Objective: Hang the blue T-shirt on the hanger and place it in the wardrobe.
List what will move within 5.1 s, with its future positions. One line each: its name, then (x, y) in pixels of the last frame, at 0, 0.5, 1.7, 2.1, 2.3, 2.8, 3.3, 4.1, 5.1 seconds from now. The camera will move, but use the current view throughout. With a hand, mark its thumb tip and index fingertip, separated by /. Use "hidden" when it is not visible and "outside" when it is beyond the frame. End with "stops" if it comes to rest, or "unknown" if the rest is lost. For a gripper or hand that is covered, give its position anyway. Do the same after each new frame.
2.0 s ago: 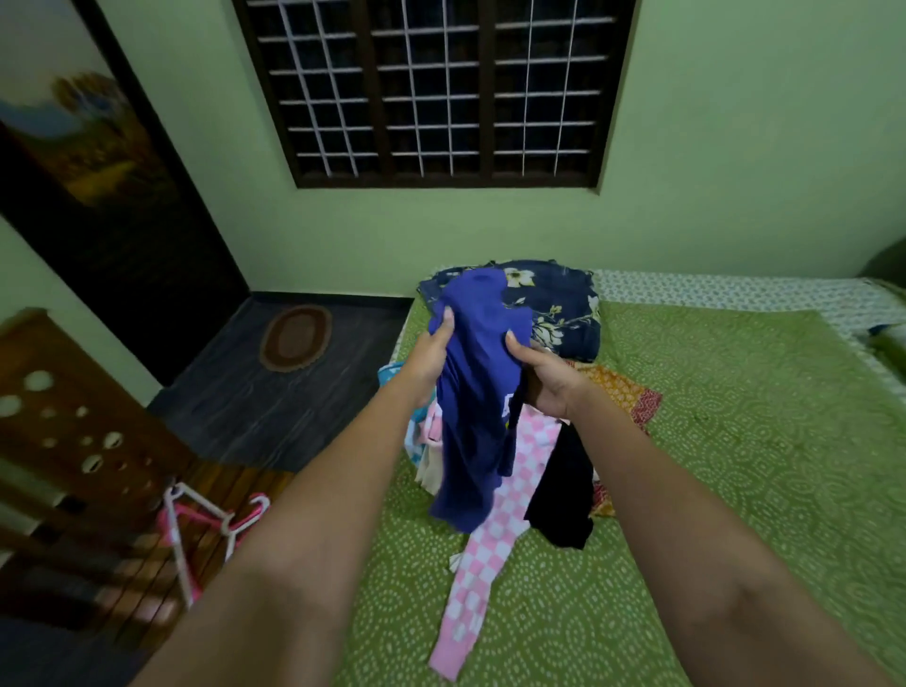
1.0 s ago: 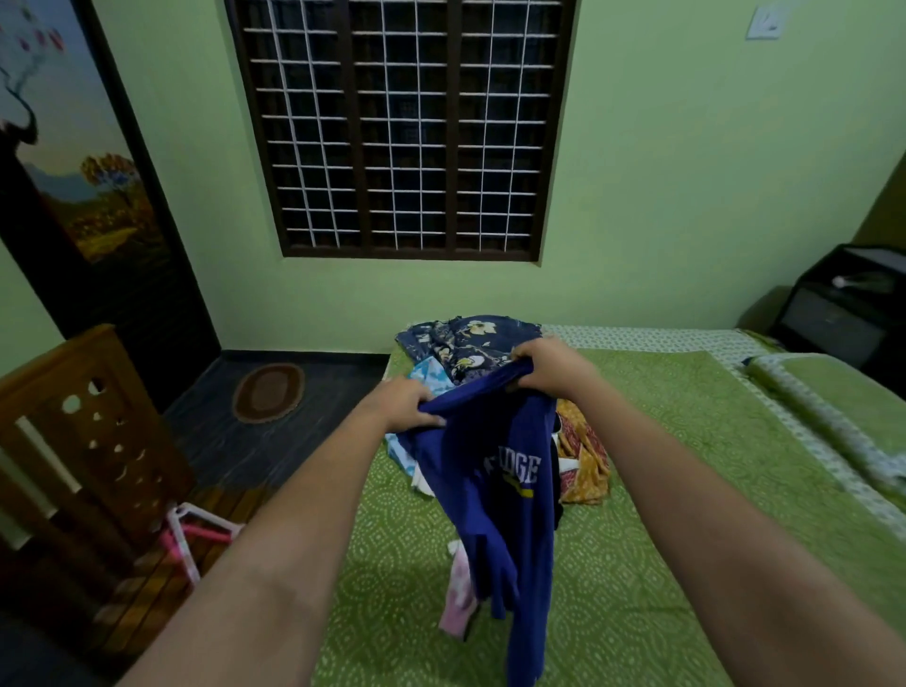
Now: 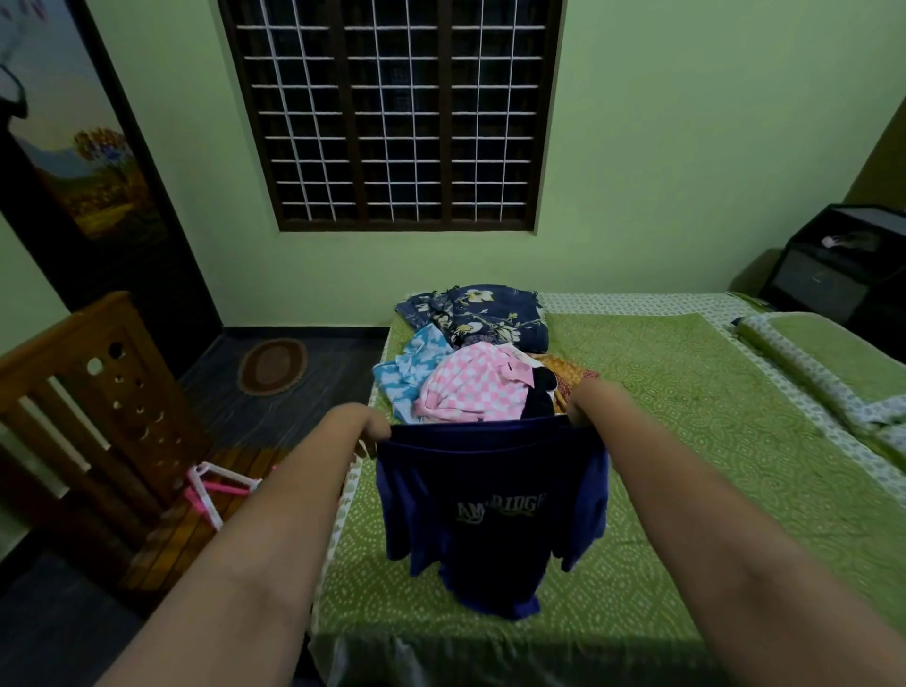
blue Cambridge T-shirt: (495, 513) (487, 413) (504, 500) (504, 500) (504, 500) (504, 500) (504, 500) (490, 550) (494, 511)
white plastic hanger: (219, 489) (219, 489) (219, 489) (219, 489) (219, 489) (274, 453) (501, 425) (540, 427) (522, 382)
left hand: (383, 430)/(385, 444) (425, 278)/(420, 297) (208, 483)/(214, 489) unknown
right hand: (581, 416)/(590, 417) (561, 275)/(568, 298) (299, 449)/(299, 452) (284, 467)/(297, 471) (287, 471)/(296, 473) (332, 435)/(329, 436) (529, 426)/(521, 432) (560, 428)/(562, 436) (519, 389)/(533, 384)

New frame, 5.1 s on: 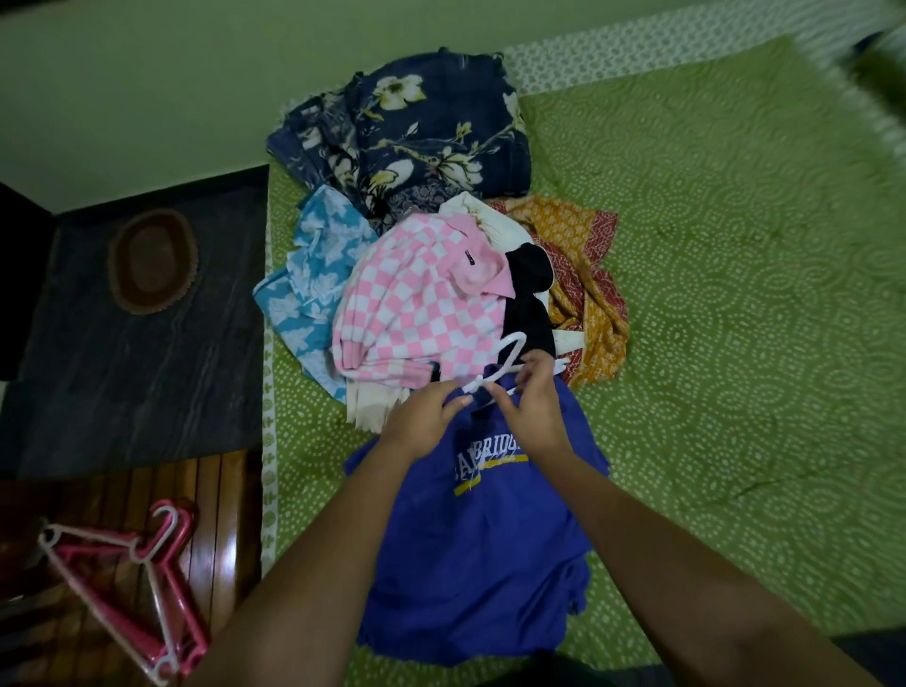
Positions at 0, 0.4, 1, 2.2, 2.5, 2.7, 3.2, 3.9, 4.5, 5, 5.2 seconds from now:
blue Cambridge T-shirt: (478, 524) (468, 574) outside hidden hidden hidden hidden hidden hidden hidden hidden
white plastic hanger: (493, 385) (543, 436) outside hidden hidden hidden hidden hidden hidden hidden hidden
left hand: (468, 394)/(465, 390) (497, 427)/(479, 440) outside unknown
right hand: (489, 382)/(515, 360) (468, 473)/(497, 458) outside unknown

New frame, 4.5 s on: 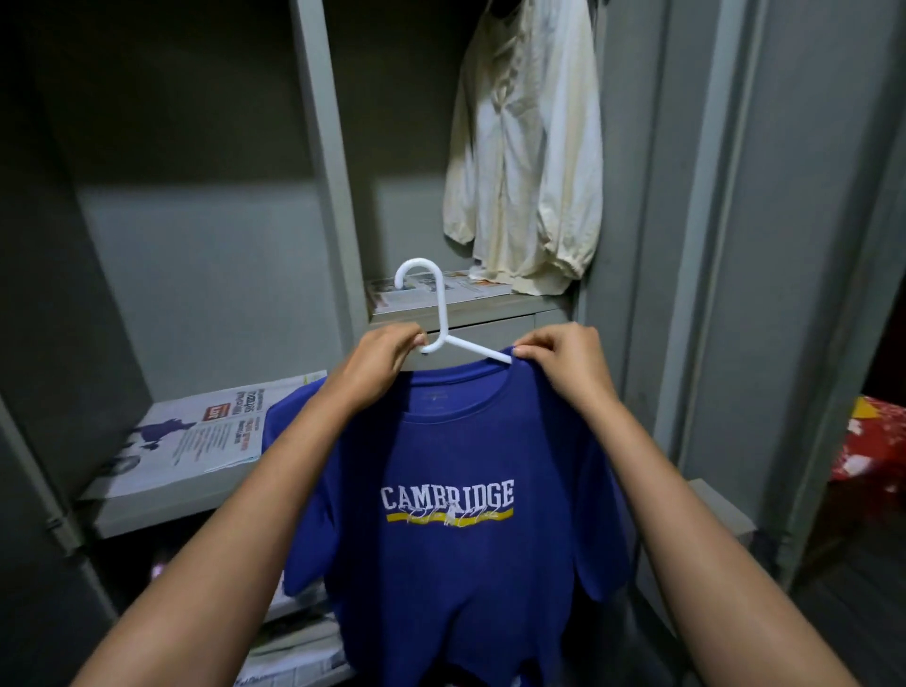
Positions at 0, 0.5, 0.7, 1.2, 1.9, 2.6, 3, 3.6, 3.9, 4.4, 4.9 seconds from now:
blue Cambridge T-shirt: (453, 524) (477, 478) (523, 379) (536, 221) (496, 164) (507, 174) (503, 169) (494, 155) (487, 144) (471, 148) (471, 148)
white plastic hanger: (446, 350) (473, 279) (518, 161) outside outside outside stops
left hand: (419, 337)/(416, 352) (434, 251)/(435, 234) (402, 146)/(388, 117) (390, 100)/(343, 26) (378, 72)/outside (387, 186)/(356, 121) (385, 205)/(361, 144) (385, 205)/(363, 148) (386, 211)/(362, 148) (371, 302)/(340, 273) (610, 420)/(571, 398)
right hand: (518, 350)/(513, 347) (561, 284)/(576, 301) (622, 142)/(636, 157) outside outside (439, 233)/(458, 231) (448, 269)/(460, 275) (457, 282)/(456, 276) (456, 268)/(452, 257) (456, 303)/(478, 300) (819, 494)/(828, 503)

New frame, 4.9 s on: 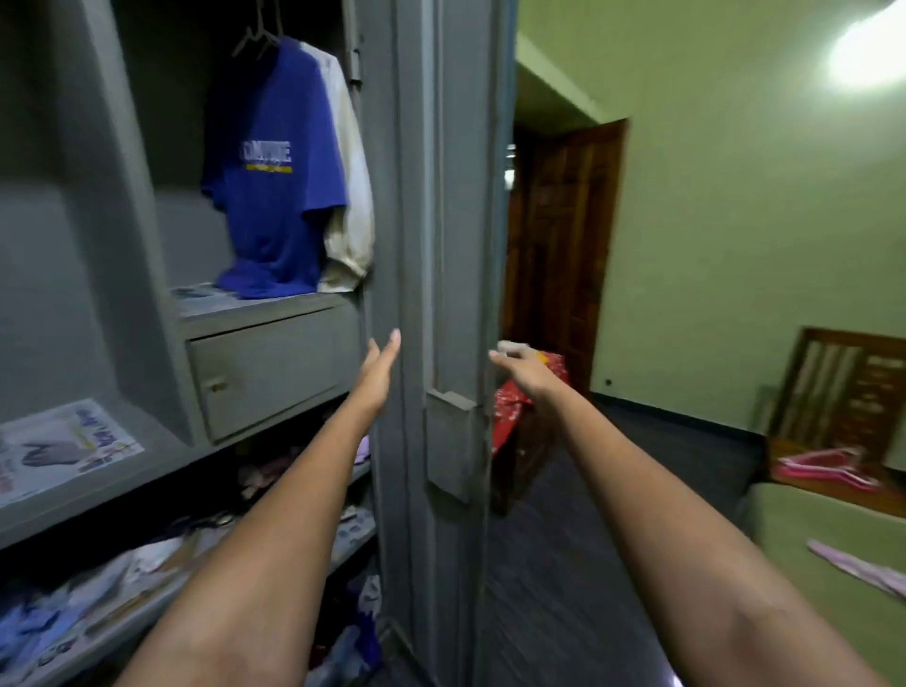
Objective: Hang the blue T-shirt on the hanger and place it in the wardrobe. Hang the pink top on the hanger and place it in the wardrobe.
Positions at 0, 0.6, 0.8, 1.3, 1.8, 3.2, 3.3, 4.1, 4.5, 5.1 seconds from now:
pink and white checkered top: (861, 567) (861, 567) (861, 567) (861, 567) (861, 567) (861, 567) (861, 567) (861, 567) outside outside
left hand: (398, 335)/(376, 337) (718, 311)/(688, 317) (702, 301)/(683, 307) (684, 240)/(675, 249) (685, 239)/(679, 244) outside outside outside outside outside
right hand: (485, 355)/(492, 363) (878, 359)/(888, 374) (828, 351)/(834, 366) (758, 274)/(768, 288) (754, 255)/(765, 264) outside outside outside outside outside

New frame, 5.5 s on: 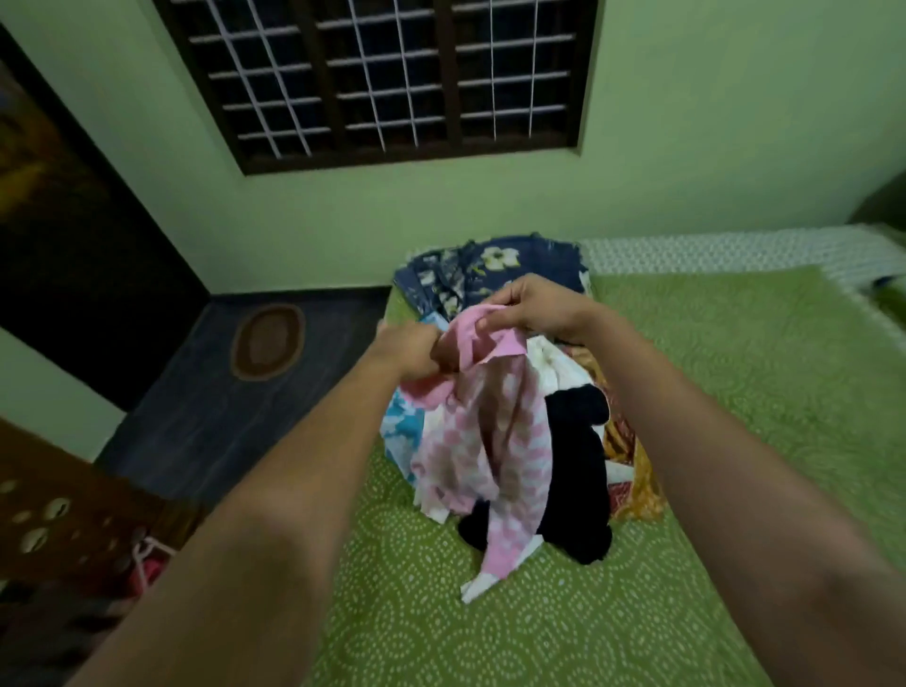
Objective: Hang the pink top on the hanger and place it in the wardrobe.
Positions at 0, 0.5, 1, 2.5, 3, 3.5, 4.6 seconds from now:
pink and white checkered top: (484, 425) (480, 588) outside (576, 574) (576, 574) (576, 574) (512, 607)
white plastic hanger: (150, 555) (150, 555) (150, 555) (150, 555) (182, 603) (361, 534) (550, 491)
left hand: (436, 366)/(426, 356) (318, 579)/(332, 549) (291, 553)/(319, 598) unknown
right hand: (482, 331)/(483, 333) (610, 579)/(603, 558) (655, 515)/(634, 574) (230, 568)/(229, 583) (240, 551)/(236, 565) (400, 510)/(394, 516) (543, 463)/(548, 476)

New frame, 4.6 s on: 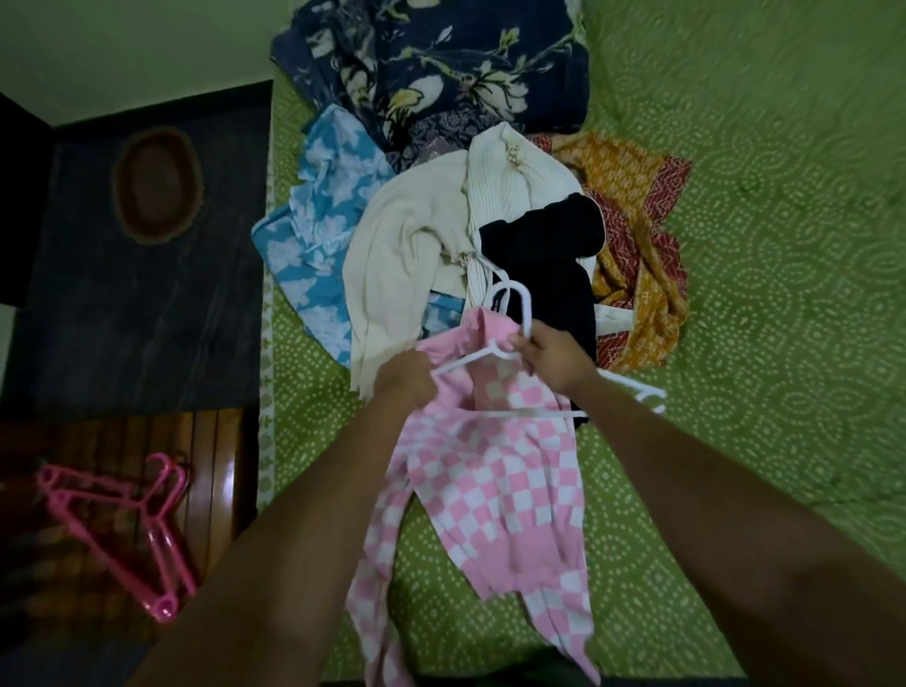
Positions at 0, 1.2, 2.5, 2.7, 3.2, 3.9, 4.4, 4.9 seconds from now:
pink and white checkered top: (488, 460) (478, 434) (797, 595) outside outside hidden hidden hidden
left hand: (423, 383)/(425, 368) outside unknown
right hand: (503, 338)/(510, 355) outside unknown

